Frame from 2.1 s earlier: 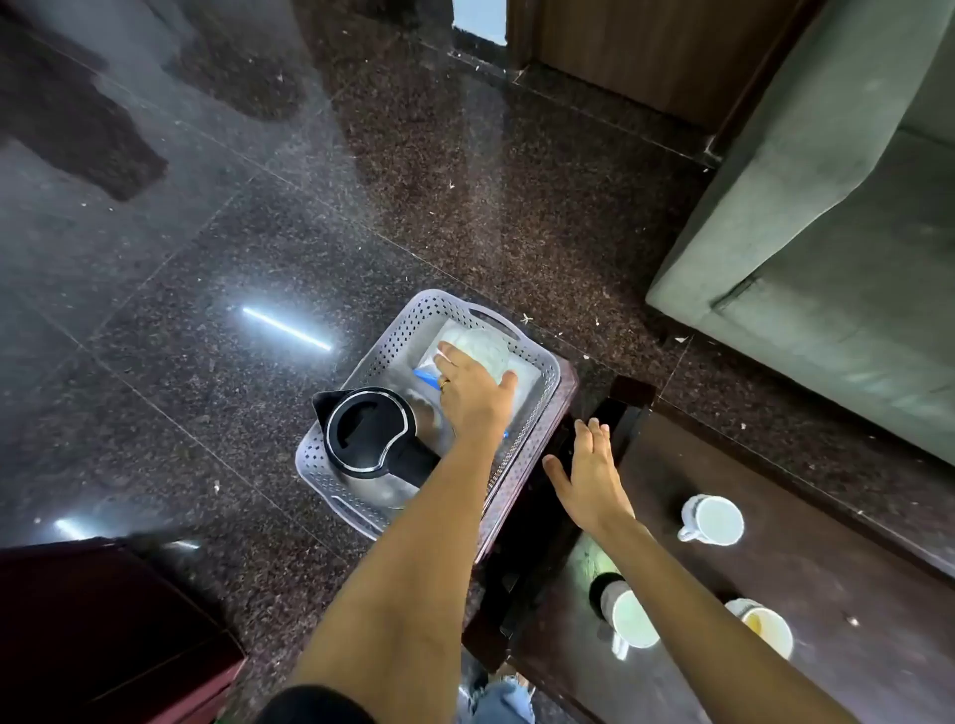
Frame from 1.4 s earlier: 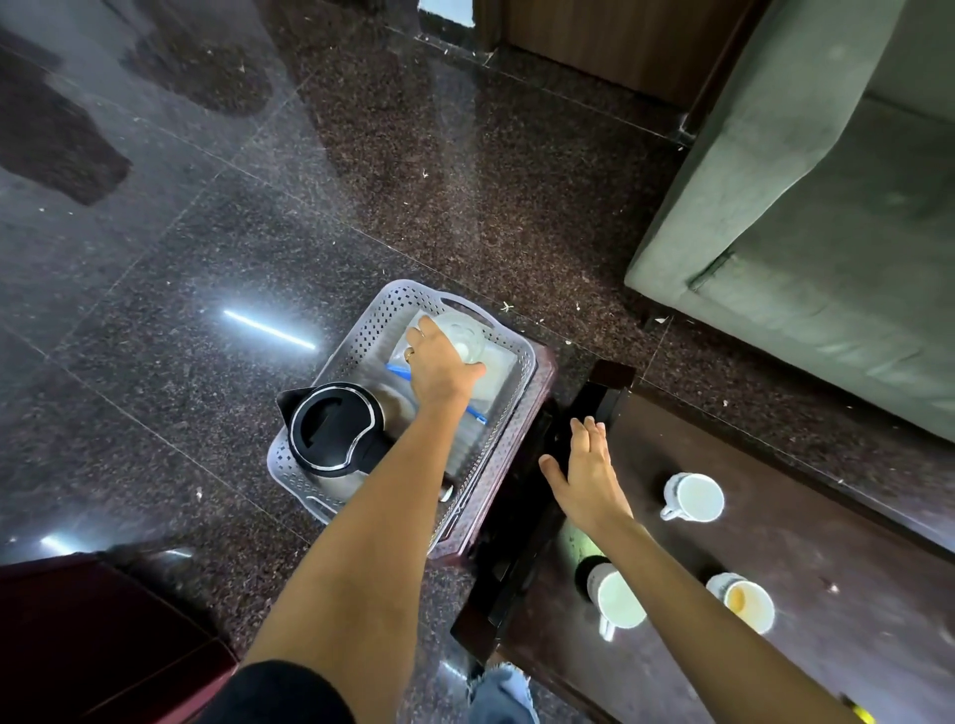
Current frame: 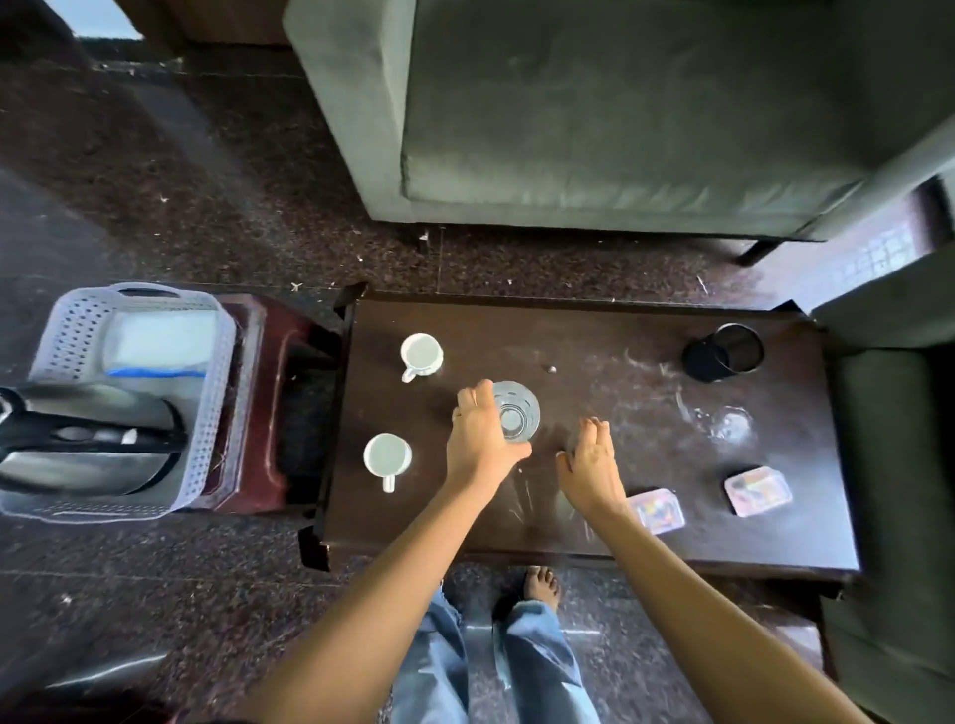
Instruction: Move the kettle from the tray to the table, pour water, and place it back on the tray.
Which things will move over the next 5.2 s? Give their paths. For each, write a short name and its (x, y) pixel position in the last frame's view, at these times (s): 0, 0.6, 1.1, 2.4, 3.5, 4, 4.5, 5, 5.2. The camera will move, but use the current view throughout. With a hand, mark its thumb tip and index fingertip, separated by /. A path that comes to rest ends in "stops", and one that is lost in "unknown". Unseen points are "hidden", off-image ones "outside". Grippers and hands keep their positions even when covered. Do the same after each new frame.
clear drinking glass: (512, 412) (554, 466) (555, 471) (544, 468) stops
steel kettle with black handle: (82, 437) (82, 437) (82, 437) (82, 437) (110, 392) (369, 433) (571, 555) (603, 570) (614, 568)
left hand: (528, 446)/(491, 390) (561, 496)/(538, 440) (568, 508)/(534, 435) (64, 522)/(40, 525) outside (244, 476)/(252, 448) (571, 663)/(516, 535) (613, 597)/(565, 537) (607, 573)/(568, 535)
right hand: (567, 461)/(584, 434) (603, 491)/(613, 470) (602, 499)/(617, 480) (56, 452)/(91, 418) (22, 363)/(71, 418) (342, 461)/(379, 509) (619, 595)/(636, 647) (618, 558)/(630, 610) (612, 540)/(627, 590)

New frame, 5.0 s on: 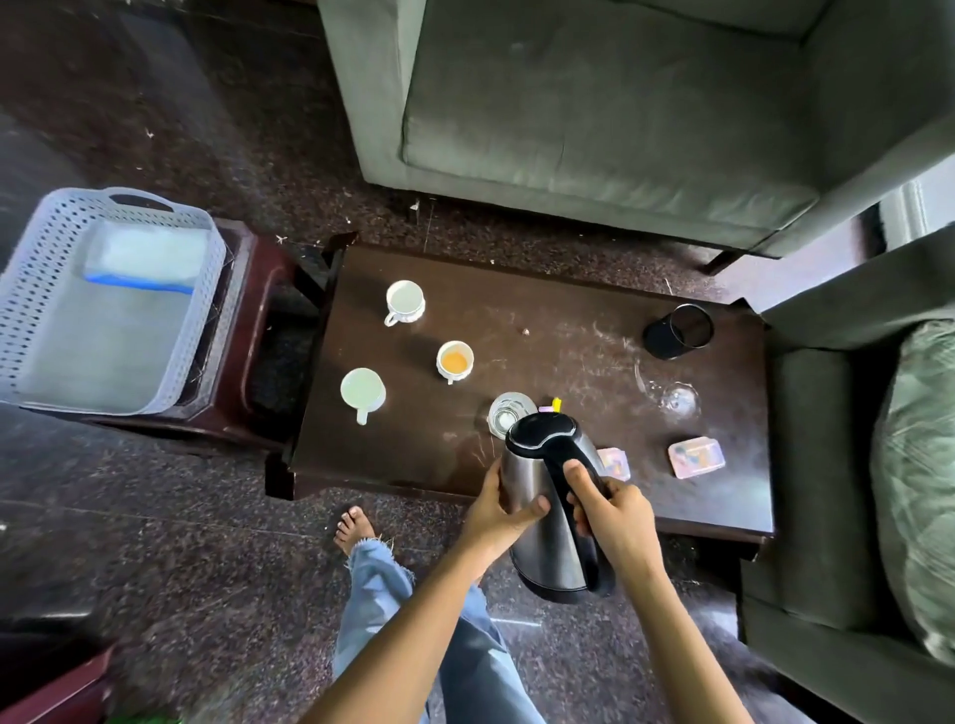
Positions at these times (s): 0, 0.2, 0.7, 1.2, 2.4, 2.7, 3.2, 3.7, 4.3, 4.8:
steel kettle with black handle: (554, 503) (564, 503) (579, 502) (591, 505) (590, 512) (590, 513) (589, 515) (578, 514) (537, 505) (403, 400)
left hand: (561, 500)/(523, 462) (557, 485)/(526, 461) (560, 458)/(536, 459) (565, 457)/(547, 464) (561, 462)/(551, 477) (560, 462)/(551, 478) (560, 466)/(550, 479) (563, 468)/(542, 475) (536, 511)/(494, 442) (221, 385)/(228, 380)
right hand: (569, 460)/(574, 510) (565, 447)/(574, 493) (571, 421)/(582, 462) (572, 409)/(587, 457) (564, 408)/(585, 451) (562, 409)/(584, 452) (566, 414)/(584, 459) (574, 429)/(583, 473) (582, 504)/(566, 560) (391, 412)/(380, 463)

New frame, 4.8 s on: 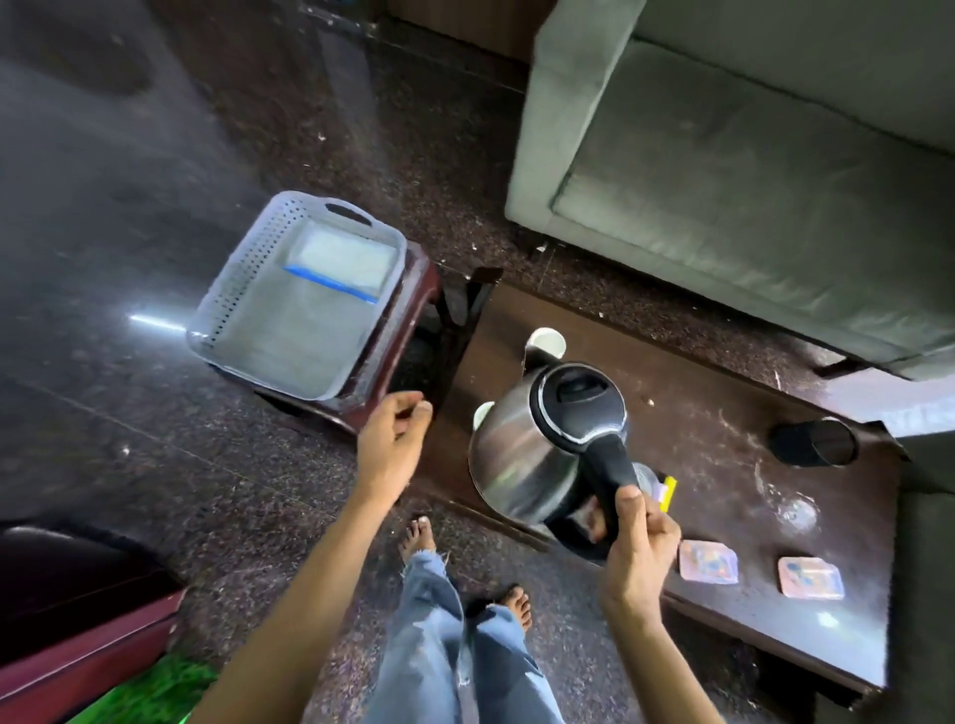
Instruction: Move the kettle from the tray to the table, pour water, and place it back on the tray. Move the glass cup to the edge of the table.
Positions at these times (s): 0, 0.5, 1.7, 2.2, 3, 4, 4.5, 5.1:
clear drinking glass: (646, 484) (646, 484) (646, 484) (646, 484) (646, 484) (686, 380) stops
steel kettle with black handle: (548, 449) (339, 296) (268, 318) (247, 327) stops
left hand: (424, 406)/(424, 401) (236, 353)/(232, 340) (271, 364)/(271, 357) (449, 411)/(449, 402) (608, 479)/(605, 473) (665, 405)/(661, 400) (651, 411)/(646, 406) (550, 370)/(551, 362)
right hand: (626, 491)/(603, 535) (335, 292)/(354, 340) (262, 308)/(288, 318) (499, 392)/(515, 376) (616, 516)/(633, 459) (675, 402)/(704, 367) (671, 393)/(699, 362) (571, 348)/(573, 320)

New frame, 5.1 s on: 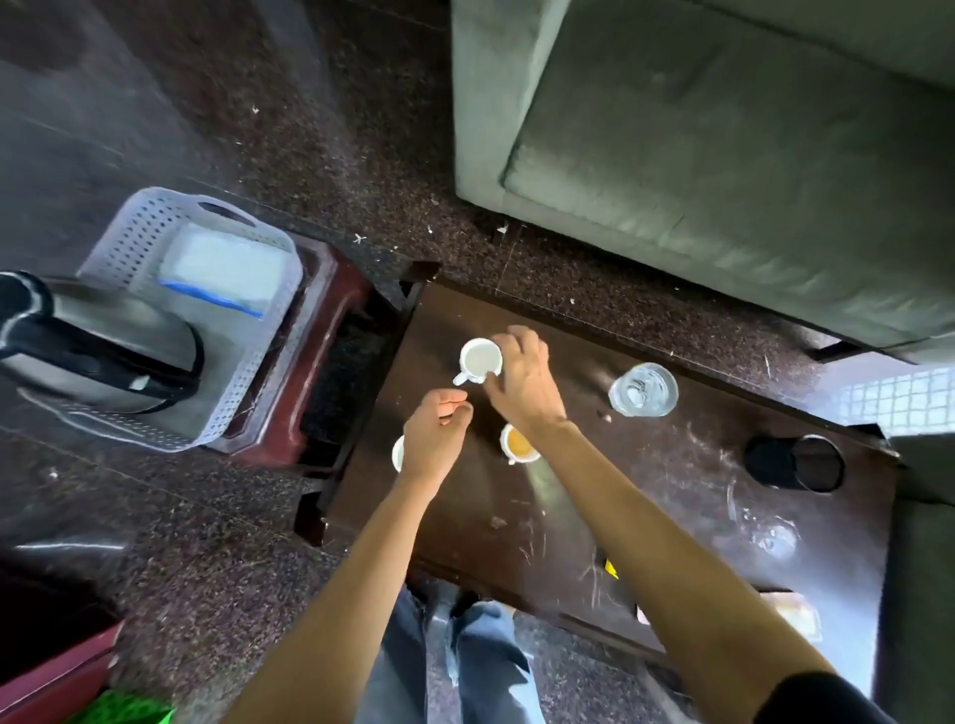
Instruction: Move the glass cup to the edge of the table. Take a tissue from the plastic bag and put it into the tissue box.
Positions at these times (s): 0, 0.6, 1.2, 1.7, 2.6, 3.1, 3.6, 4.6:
clear plastic bag with blue zip: (222, 270) (222, 270) (209, 266) (247, 252) (631, 458) (617, 495) (605, 527) (540, 527)
stack of white tissues: (227, 264) (227, 264) (215, 261) (257, 253) (625, 450) (599, 483) (578, 511) (650, 514)
left hand: (465, 406)/(467, 396) (193, 352)/(206, 345) (194, 332)/(217, 338) (241, 260)/(233, 269) (638, 512)/(643, 504) unknown
right hand: (493, 375)/(497, 340) (235, 318)/(233, 308) (225, 291)/(235, 282) (327, 316)/(305, 298) (619, 494)/(604, 480) unknown

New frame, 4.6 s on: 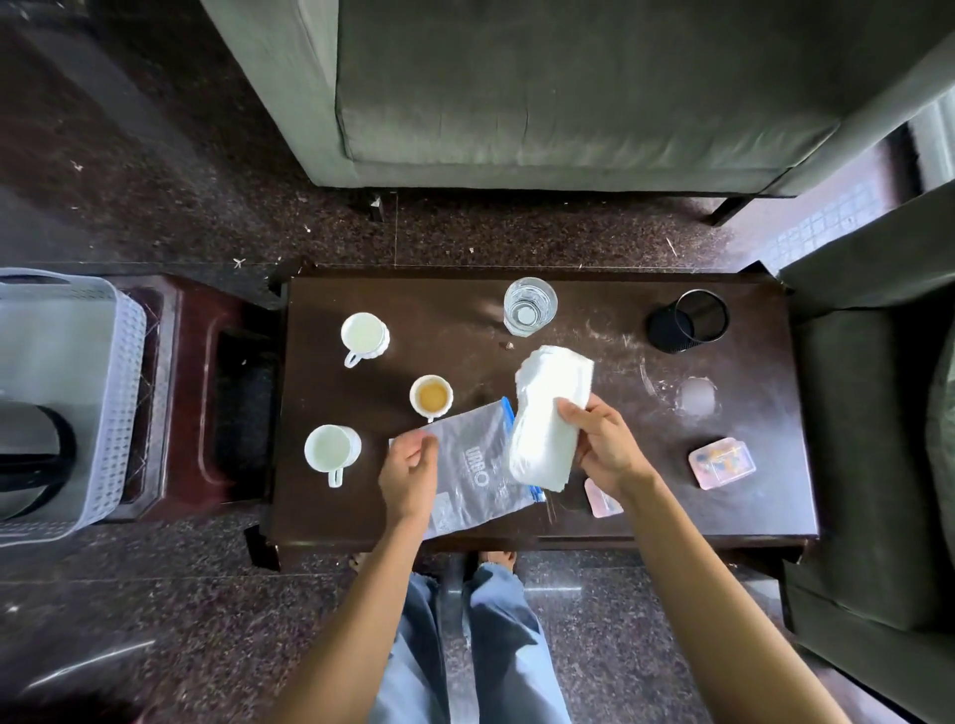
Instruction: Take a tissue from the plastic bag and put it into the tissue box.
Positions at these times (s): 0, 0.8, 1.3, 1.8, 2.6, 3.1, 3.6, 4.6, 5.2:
clear plastic bag with blue zip: (470, 469) (450, 473) stops
stack of white tissues: (548, 417) (443, 390) (396, 393) (338, 386) (303, 392) (308, 383) (282, 367) (233, 375) (235, 357)
left hand: (433, 442)/(432, 440) (427, 382)/(463, 381) (353, 368)/(392, 379) (279, 357)/(315, 356) (266, 366)/(306, 384) (285, 370)/(317, 400) (288, 370)/(318, 370) (236, 362)/(247, 352) (214, 354)/(235, 338)
right hand: (557, 403)/(551, 398) (428, 421)/(463, 357) (431, 378)/(398, 367) (390, 370)/(369, 365) (362, 386)/(326, 369) (289, 399)/(317, 374) (267, 359)/(288, 368) (296, 316)/(294, 337) (284, 342)/(326, 311)

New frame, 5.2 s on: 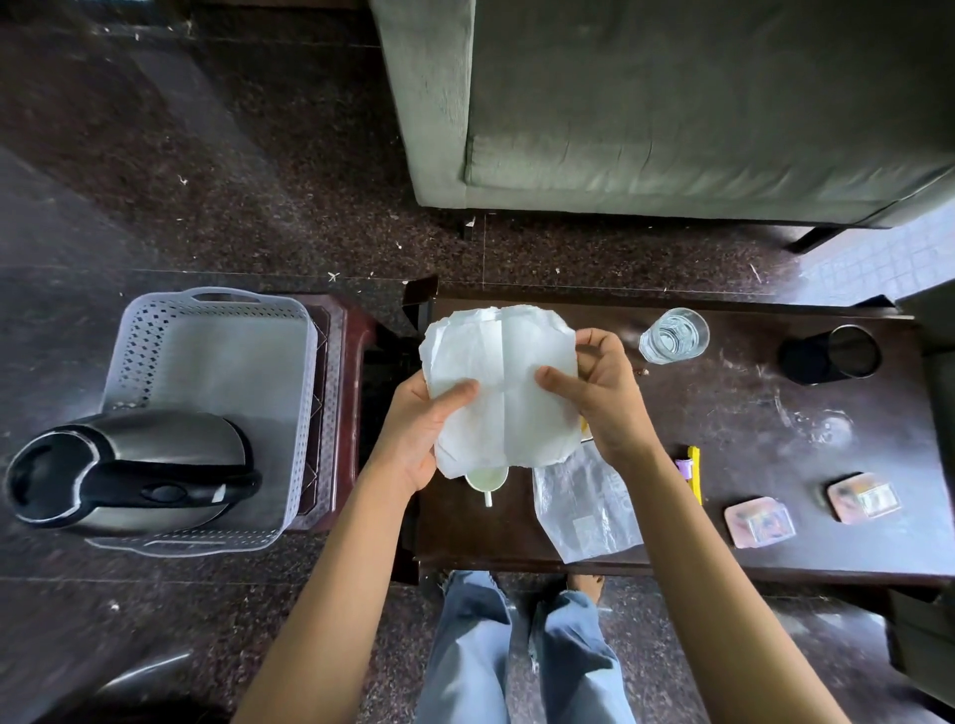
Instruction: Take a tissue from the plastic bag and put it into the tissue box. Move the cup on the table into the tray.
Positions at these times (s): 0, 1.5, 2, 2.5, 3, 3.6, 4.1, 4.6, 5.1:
stack of white tissues: (500, 388) (921, 308) (896, 321) (883, 337) (864, 340) (864, 346) (873, 348) (873, 348) hidden
left hand: (484, 385)/(479, 368) (896, 310)/(873, 328) (887, 321)/(867, 327) (864, 337)/(846, 350) (853, 344)/(838, 353) (858, 347)/(842, 359) (779, 349)/(768, 340) (551, 371)/(550, 363) (410, 417)/(410, 411)
right hand: (536, 374)/(564, 344) (937, 336)/(948, 336) (912, 344)/(905, 348) (879, 356)/(875, 361) (877, 358)/(868, 367) (877, 364)/(866, 376) (829, 391)/(850, 360) (581, 398)/(580, 358) (505, 385)/(497, 333)

